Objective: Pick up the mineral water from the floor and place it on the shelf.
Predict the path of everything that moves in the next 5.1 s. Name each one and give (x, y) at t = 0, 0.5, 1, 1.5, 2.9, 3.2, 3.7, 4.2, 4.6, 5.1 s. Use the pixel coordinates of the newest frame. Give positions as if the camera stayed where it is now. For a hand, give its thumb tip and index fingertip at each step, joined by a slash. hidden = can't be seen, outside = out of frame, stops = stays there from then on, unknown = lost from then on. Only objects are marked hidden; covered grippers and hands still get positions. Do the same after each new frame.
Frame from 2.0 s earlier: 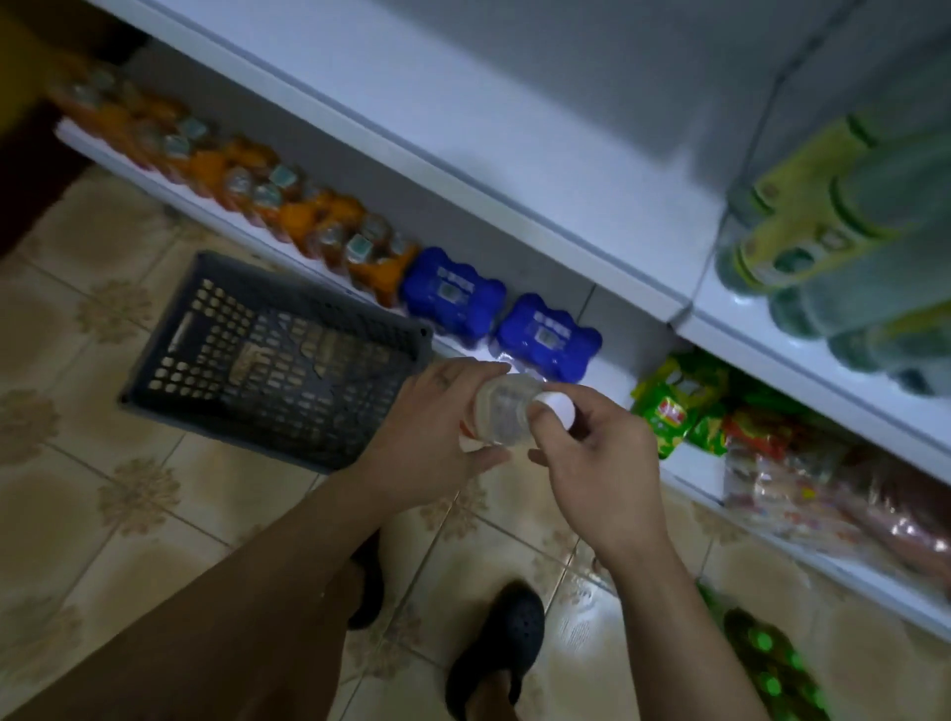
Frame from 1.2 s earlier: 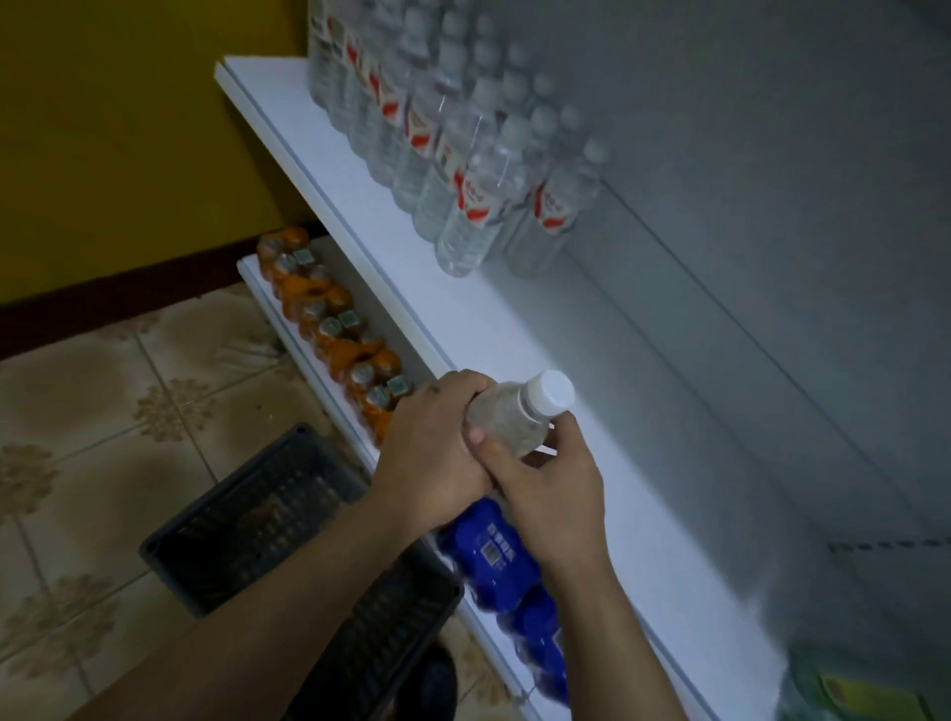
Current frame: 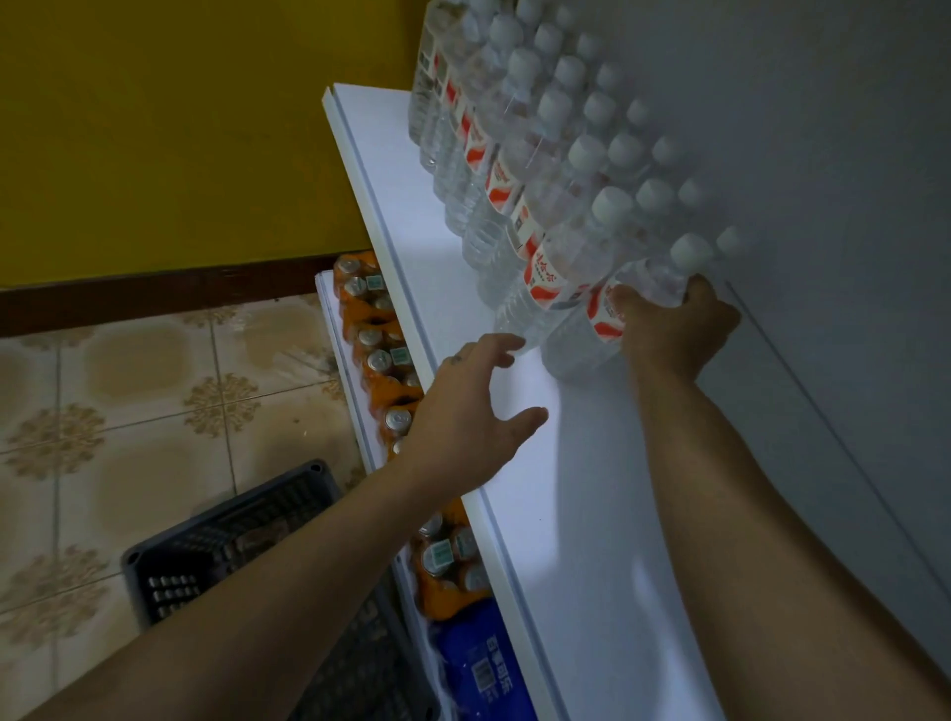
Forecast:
clear water bottle with red and white label: hidden hidden hidden outside outside outside outside outside (529, 679) (590, 388)
left hand: (548, 404)/(522, 331) (548, 425)/(525, 351) (478, 615)/(480, 532) outside outside outside outside outside (542, 657)/(533, 567) (559, 477)/(512, 350)
right hand: (619, 281)/(673, 274) (613, 301)/(696, 292) (518, 613)/(573, 581) outside outside outside outside outside (488, 621)/(577, 595) (551, 378)/(598, 369)

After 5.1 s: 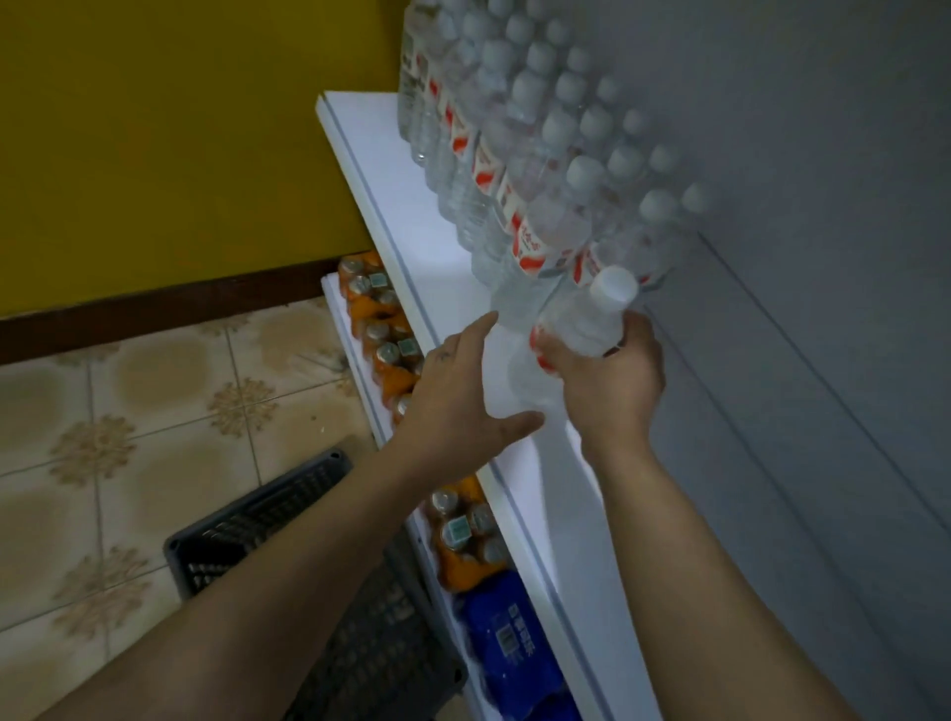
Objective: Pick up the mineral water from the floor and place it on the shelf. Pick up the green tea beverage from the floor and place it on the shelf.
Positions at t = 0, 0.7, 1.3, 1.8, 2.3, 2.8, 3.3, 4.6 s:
clear water bottle with red and white label: (572, 334) (572, 287) (564, 297) (564, 297) (564, 297) hidden hidden hidden
left hand: (550, 416)/(501, 308) (499, 427)/(446, 331) (331, 608)/(310, 436) unknown
right hand: (538, 332)/(582, 323) (549, 291)/(624, 271) (398, 565)/(534, 477) unknown

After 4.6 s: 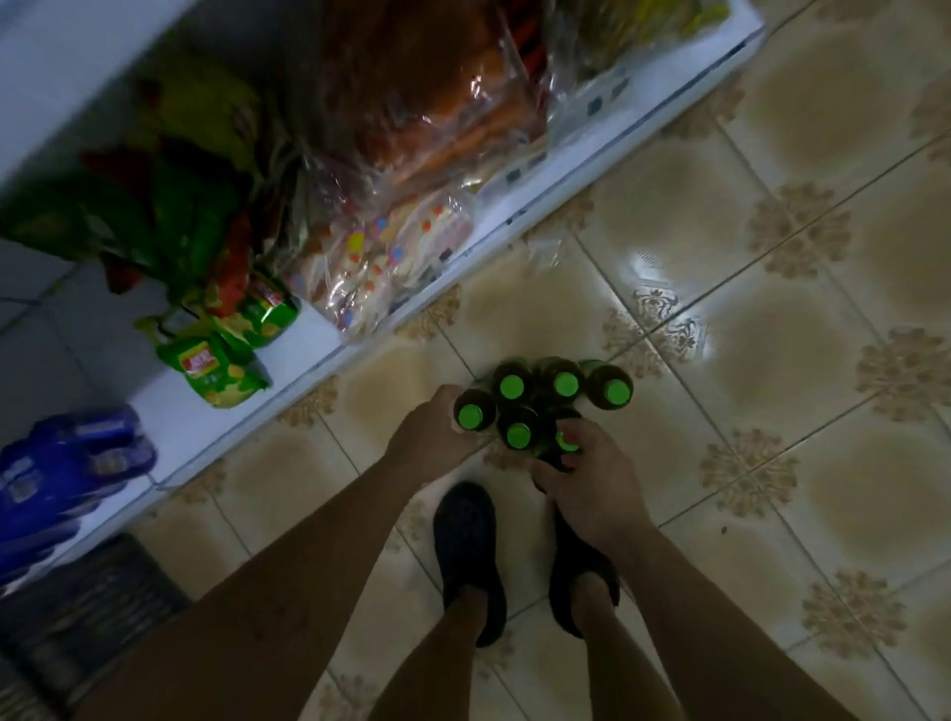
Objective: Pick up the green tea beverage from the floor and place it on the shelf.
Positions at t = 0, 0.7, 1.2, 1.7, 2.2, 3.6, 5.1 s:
green tea bottle with green cap: (473, 412) (457, 428) outside hidden hidden hidden hidden
left hand: (493, 437)/(466, 394) (464, 441)/(466, 423) unknown
right hand: (527, 456)/(554, 426) (520, 470)/(546, 432) outside/(414, 449) unknown

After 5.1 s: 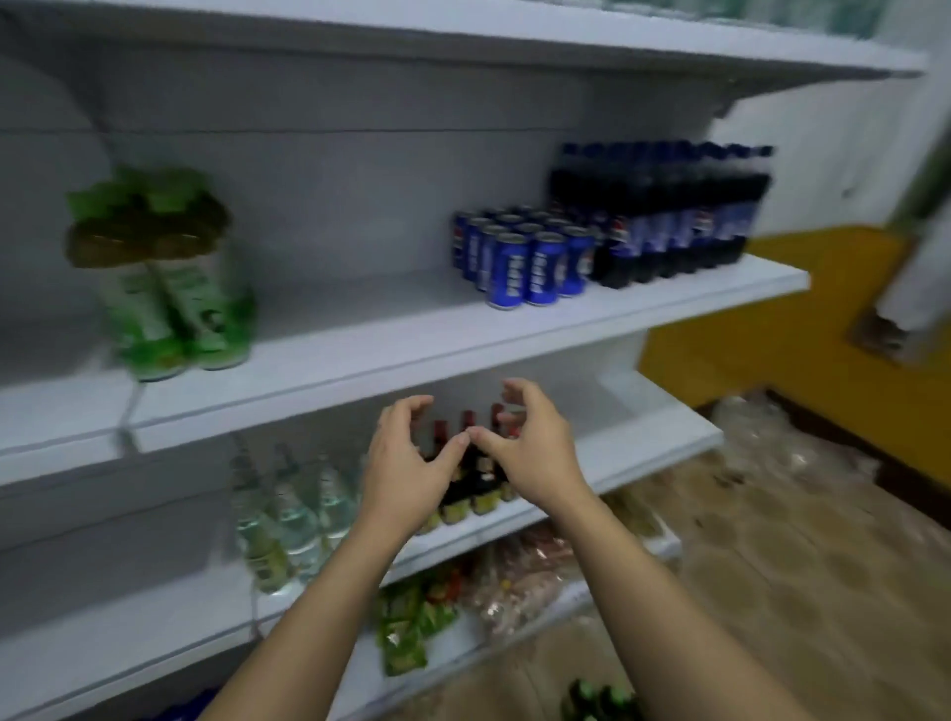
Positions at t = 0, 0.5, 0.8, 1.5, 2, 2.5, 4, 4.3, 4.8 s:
green tea bottle with green cap: (643, 718) (643, 718) (643, 718) (643, 718) (643, 711) (658, 703) (620, 469) (467, 447) (285, 384)
left hand: (479, 437)/(446, 403) (728, 580)/(708, 541) (715, 610)/(700, 578) (674, 642)/(661, 624) (645, 691)/(633, 675) (652, 684)/(641, 665) (630, 502)/(577, 446) (498, 484)/(431, 434) (331, 403)/(273, 372)
right hand: (480, 431)/(512, 384) (739, 588)/(766, 556) (749, 625)/(767, 613) (682, 667)/(689, 663) (646, 708)/(655, 706) (662, 694)/(670, 692) (622, 423)/(621, 431) (454, 369)/(473, 396) (233, 255)/(282, 299)

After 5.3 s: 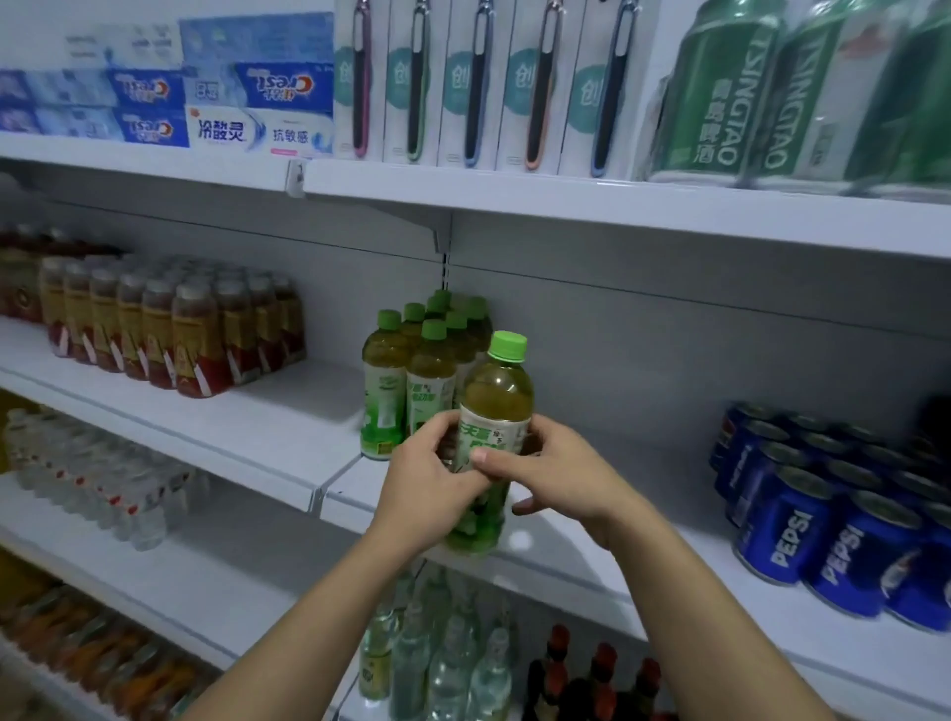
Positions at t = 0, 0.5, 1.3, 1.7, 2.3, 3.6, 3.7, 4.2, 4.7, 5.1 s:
green tea bottle with green cap: (489, 443) (532, 395) (511, 362) stops
left hand: (500, 470)/(486, 425) (544, 421)/(513, 382) (518, 420)/(490, 389) (519, 423)/(486, 391) (511, 449)/(481, 408) outside outside outside outside outside
right hand: (472, 453)/(485, 433) (511, 396)/(527, 388) (496, 358)/(516, 353) (496, 368)/(528, 358) (519, 429)/(528, 412) outside outside outside outside outside

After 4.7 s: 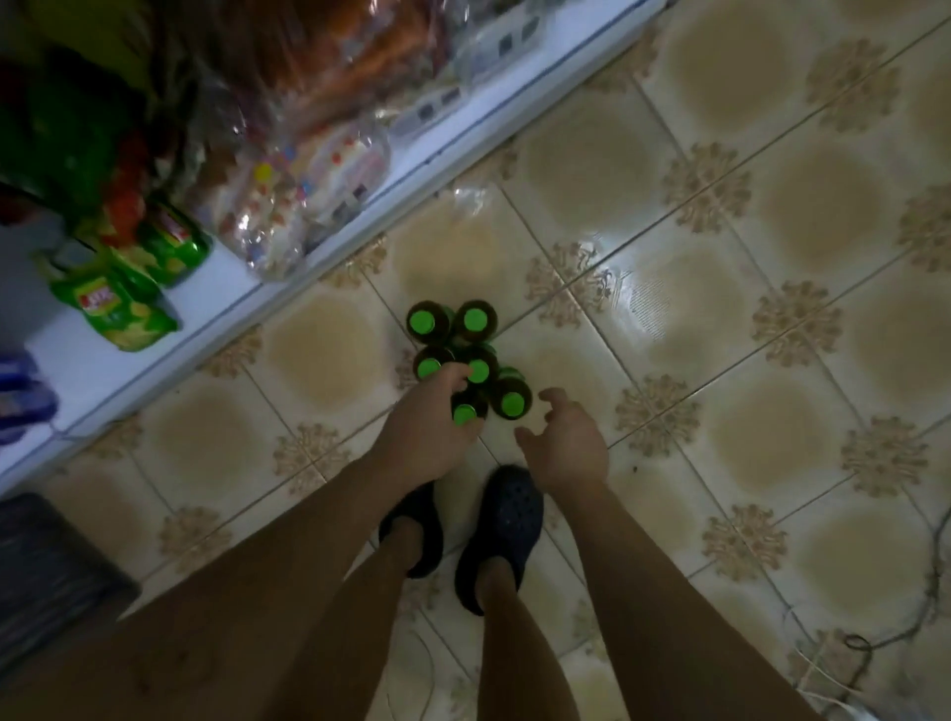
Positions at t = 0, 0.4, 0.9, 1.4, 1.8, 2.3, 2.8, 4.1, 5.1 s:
green tea bottle with green cap: (510, 395) (506, 395) (527, 434) hidden hidden hidden hidden hidden hidden
left hand: (481, 417)/(469, 364) (468, 392)/(467, 349) (488, 457)/(495, 383) unknown
right hand: (518, 421)/(538, 388) (500, 410)/(520, 386) (542, 449)/(571, 434) unknown

